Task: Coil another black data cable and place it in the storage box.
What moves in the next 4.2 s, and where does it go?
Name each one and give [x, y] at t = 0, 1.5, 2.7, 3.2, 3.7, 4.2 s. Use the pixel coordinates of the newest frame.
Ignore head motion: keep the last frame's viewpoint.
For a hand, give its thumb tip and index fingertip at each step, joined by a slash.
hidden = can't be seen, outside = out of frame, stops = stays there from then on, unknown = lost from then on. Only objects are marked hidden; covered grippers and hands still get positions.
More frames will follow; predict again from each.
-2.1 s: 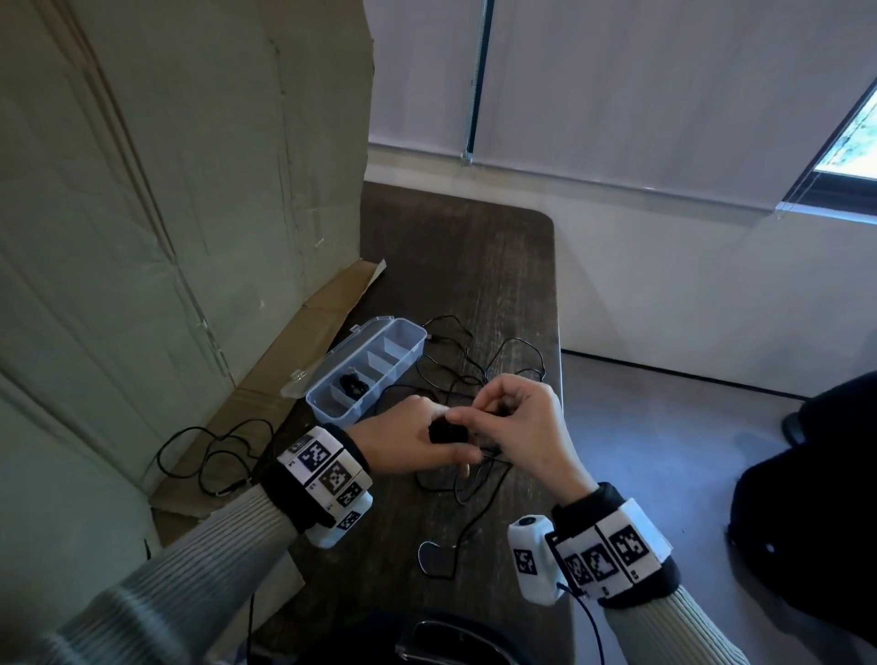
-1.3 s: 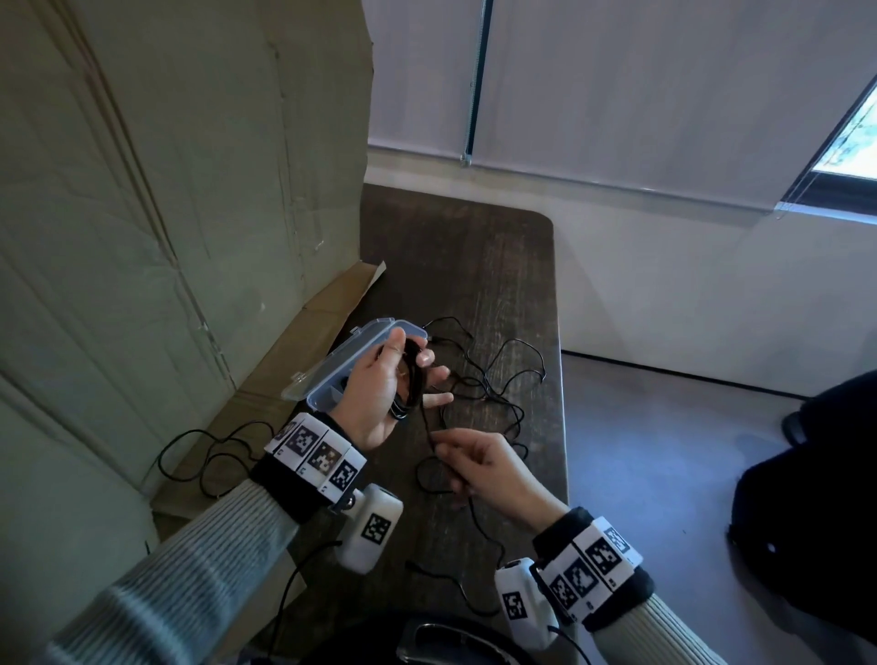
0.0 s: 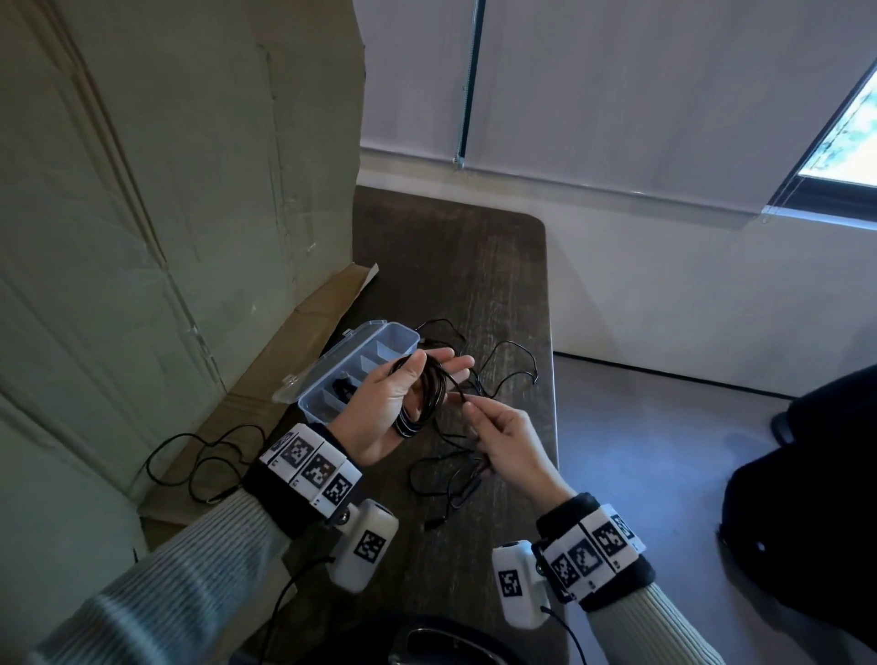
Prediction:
black data cable: [422, 394] [440, 433] [412, 404] [430, 400] [425, 400] [395, 376]
left hand: [422, 353]/[454, 357] [463, 419]/[474, 431] [397, 349]/[414, 381] [419, 358]/[444, 382] [413, 357]/[436, 367] [361, 326]/[388, 344]
right hand: [468, 406]/[450, 398] [466, 403]/[461, 402] [424, 450]/[412, 451] [418, 430]/[425, 437] [443, 396]/[451, 404] [445, 413]/[430, 416]

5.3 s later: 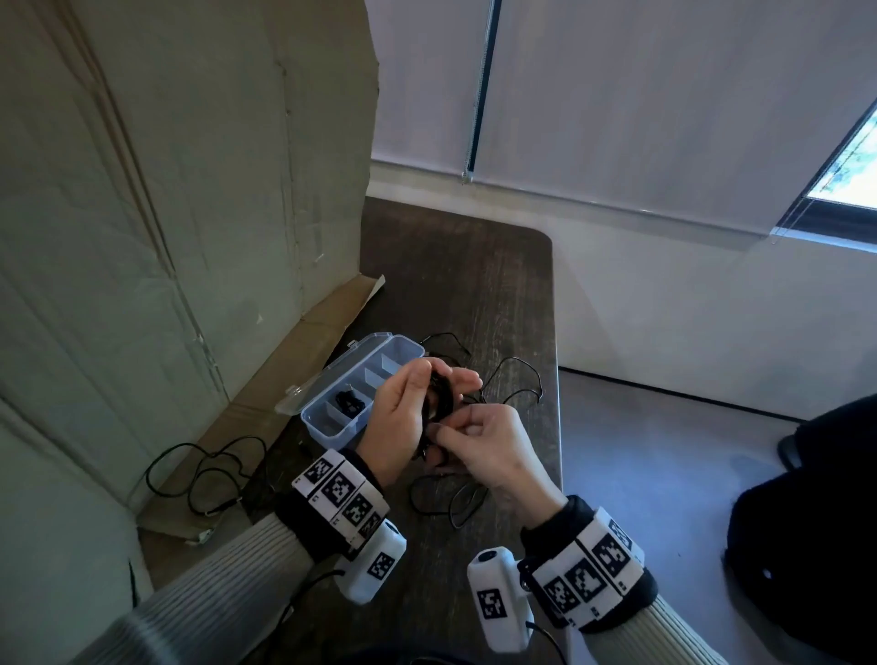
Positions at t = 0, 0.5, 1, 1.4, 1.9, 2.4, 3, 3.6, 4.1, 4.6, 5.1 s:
black data cable: [437, 402] [452, 410] [426, 437] [414, 429] [358, 407] [330, 396] [329, 418] [329, 430] stops
left hand: [424, 362]/[450, 375] [441, 375]/[468, 389] [418, 430]/[422, 429] [405, 435]/[414, 426] [353, 421]/[352, 411] [324, 404]/[329, 387] [318, 419]/[323, 402] [326, 417]/[327, 406] [323, 418]/[321, 411] [323, 433]/[314, 437] [323, 446]/[331, 435]
right hand: [426, 428]/[432, 438] [436, 425]/[431, 433] [427, 443]/[430, 449] [421, 431]/[421, 425] [365, 427]/[363, 392] [351, 414]/[342, 386] [348, 421]/[338, 423] [341, 427]/[339, 441] [338, 435]/[342, 436] [336, 438]/[339, 426] [451, 469]/[449, 452]

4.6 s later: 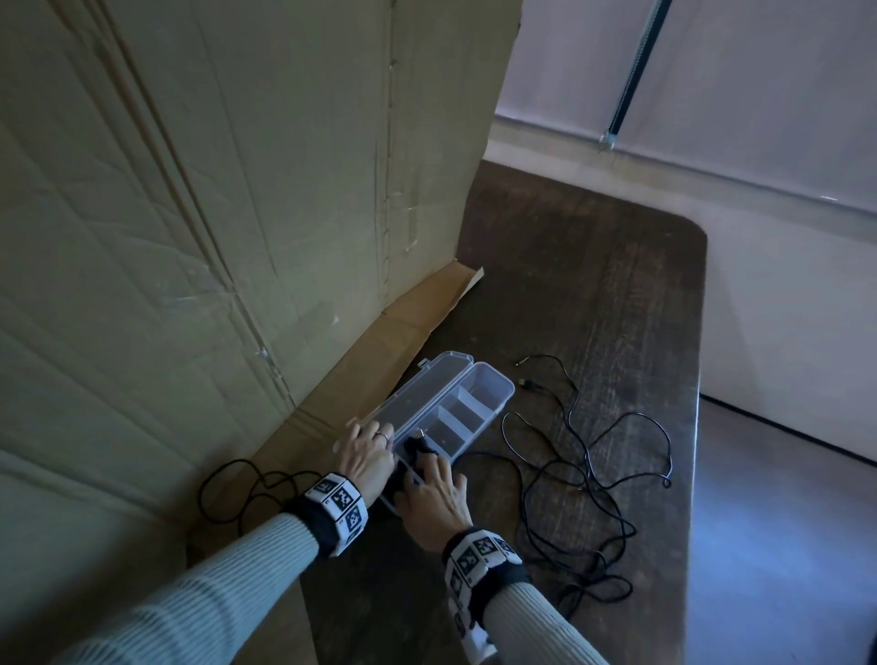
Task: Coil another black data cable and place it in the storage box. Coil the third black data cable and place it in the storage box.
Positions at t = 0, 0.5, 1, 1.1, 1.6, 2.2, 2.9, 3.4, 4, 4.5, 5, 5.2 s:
black data cable: [396, 480] [399, 479] [403, 485] [401, 488] [390, 512] stops
black data cable: [573, 542] [573, 542] [554, 576] [557, 584] outside [618, 645] [671, 659] outside outside outside outside [705, 656]
left hand: [388, 470]/[377, 471] [386, 485]/[396, 473] [403, 474]/[399, 459] [408, 476]/[410, 461] [532, 594]/[529, 587] [461, 561]/[469, 579] [458, 555]/[454, 568] [581, 655]/[581, 644] [466, 597]/[468, 593] [562, 656]/[537, 616] [447, 563]/[439, 596] [474, 550]/[482, 561]
right hand: [400, 490]/[406, 469] [535, 562]/[535, 534] [552, 566]/[544, 559] [567, 561]/[556, 549] [664, 647]/[648, 621] outside outside outside outside outside outside outside

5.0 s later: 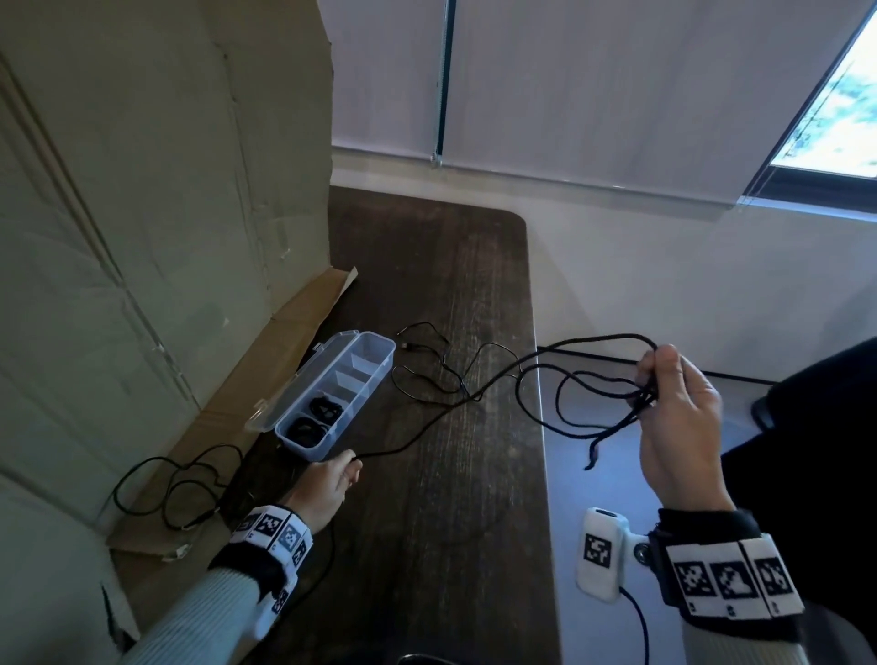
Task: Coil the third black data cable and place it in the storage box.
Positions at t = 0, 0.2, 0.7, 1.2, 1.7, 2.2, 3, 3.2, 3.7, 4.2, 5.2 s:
black data cable: [555, 384] [502, 407] [442, 478] [454, 472] [500, 461] [464, 459] [462, 458] [460, 456] [455, 439] [392, 450] [390, 423]
left hand: [359, 462]/[356, 482] [369, 423]/[378, 433] [420, 413]/[421, 412] [432, 408]/[432, 424] [353, 404]/[351, 430] [276, 341]/[291, 352] [370, 397]/[381, 432] [420, 504]/[406, 477] [393, 379]/[424, 400] [348, 359]/[375, 365] [408, 400]/[432, 414]
right hand: [668, 347]/[639, 366] [578, 384]/[558, 394] [451, 421]/[438, 399] [457, 423]/[450, 439] [609, 365]/[589, 368] [512, 470]/[507, 486] [513, 442]/[502, 460] [528, 408]/[515, 426] [514, 420]/[500, 434] [410, 505]/[400, 509] [458, 420]/[453, 423]

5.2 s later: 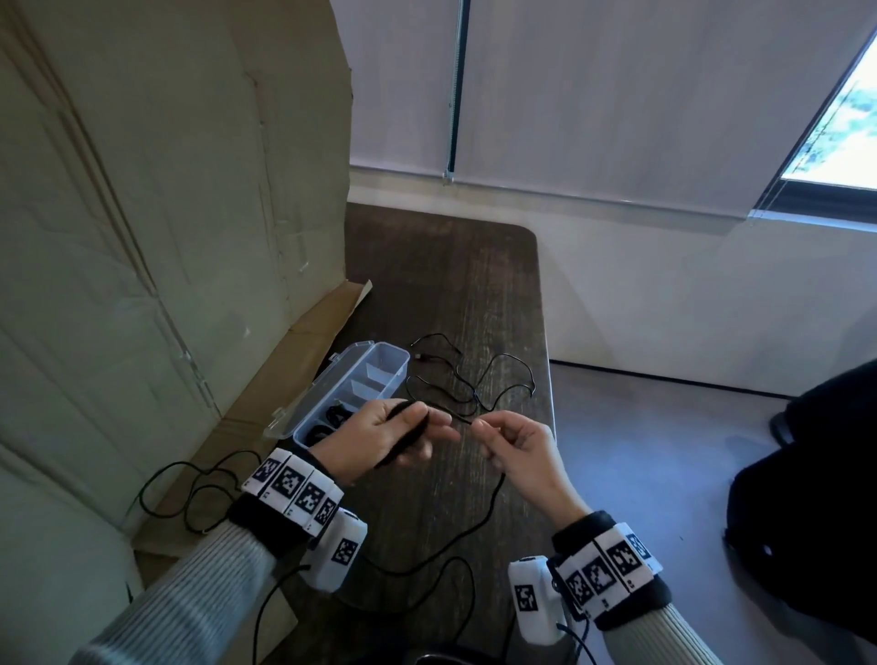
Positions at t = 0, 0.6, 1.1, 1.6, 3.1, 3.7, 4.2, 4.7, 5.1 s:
black data cable: [408, 428] [375, 394] [425, 429] [370, 391] [422, 452] [401, 412] [396, 404] [437, 466] [419, 450]
left hand: [426, 405]/[449, 419] [356, 335]/[384, 340] [453, 433]/[438, 449] [358, 345]/[397, 356] [441, 488]/[438, 445] [402, 370]/[437, 376] [400, 368]/[411, 377] [459, 422]/[457, 470] [446, 464]/[449, 462]
right hand: [474, 426]/[470, 429] [428, 458]/[439, 496] [449, 416]/[437, 421] [459, 449]/[440, 442] [489, 417]/[478, 415] [491, 437]/[483, 436] [422, 503]/[402, 492] [436, 459]/[436, 452] [466, 443]/[474, 446]

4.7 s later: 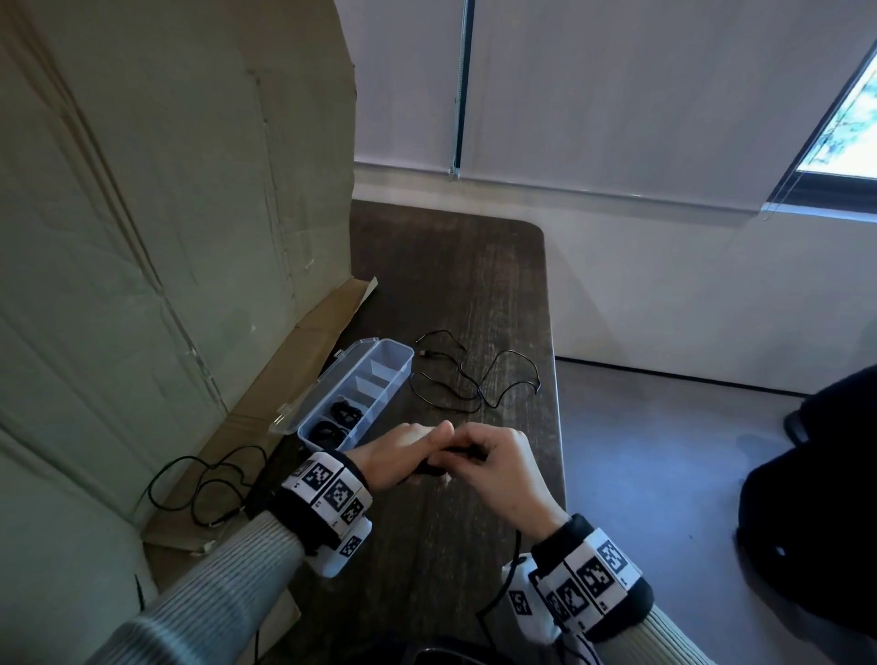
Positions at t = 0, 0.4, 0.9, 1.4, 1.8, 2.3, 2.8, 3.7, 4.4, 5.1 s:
black data cable: [436, 463] [419, 446] [353, 390] [293, 350] [359, 419] [397, 410] [384, 383] [424, 426] [378, 391] [419, 448]
left hand: [457, 419]/[456, 467] [445, 461]/[449, 459] [353, 350]/[395, 364] [259, 307]/[280, 316] [366, 367]/[386, 382] [421, 399]/[432, 403] [368, 340]/[397, 348] [450, 443]/[450, 445] [368, 351]/[396, 353] [433, 402]/[441, 452]
right hand: [434, 456]/[435, 449] [465, 440]/[473, 443] [484, 446]/[478, 458] [433, 492]/[414, 487] [436, 436]/[419, 436] [486, 375]/[473, 374] [429, 425]/[426, 451] [450, 414]/[451, 414] [442, 451]/[427, 432] [438, 419]/[432, 418]

